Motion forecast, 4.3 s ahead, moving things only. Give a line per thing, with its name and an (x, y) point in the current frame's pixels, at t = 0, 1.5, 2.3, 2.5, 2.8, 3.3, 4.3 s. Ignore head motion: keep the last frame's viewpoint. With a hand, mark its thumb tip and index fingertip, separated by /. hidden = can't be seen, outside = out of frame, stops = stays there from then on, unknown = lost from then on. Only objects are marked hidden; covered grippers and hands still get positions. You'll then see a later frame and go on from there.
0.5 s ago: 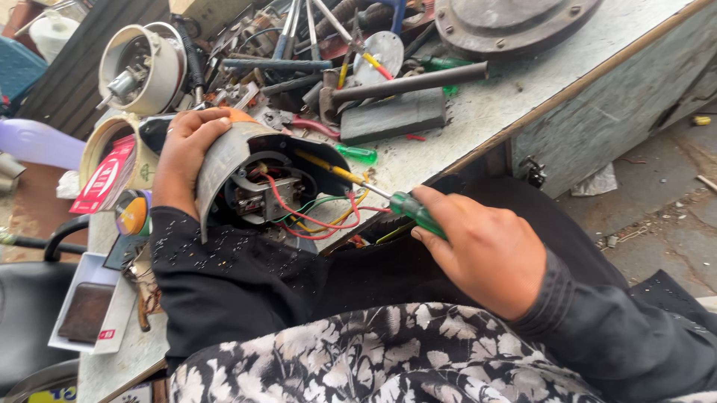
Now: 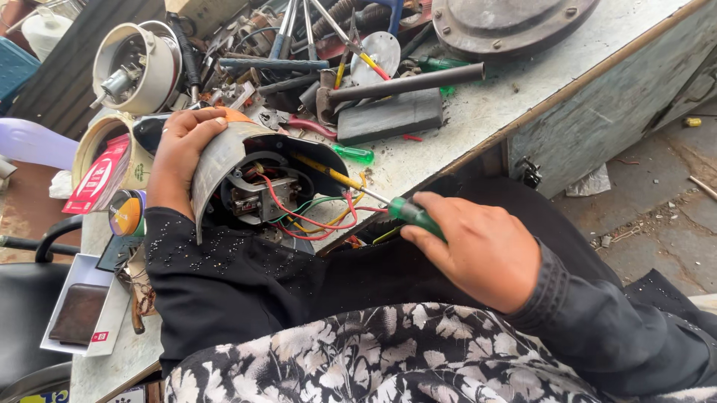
right hand: (412, 237)/(414, 199) (434, 231)/(398, 193) (442, 230)/(395, 190) (440, 229)/(394, 189) (440, 230)/(394, 190) (437, 230)/(395, 192) (411, 245)/(399, 206)

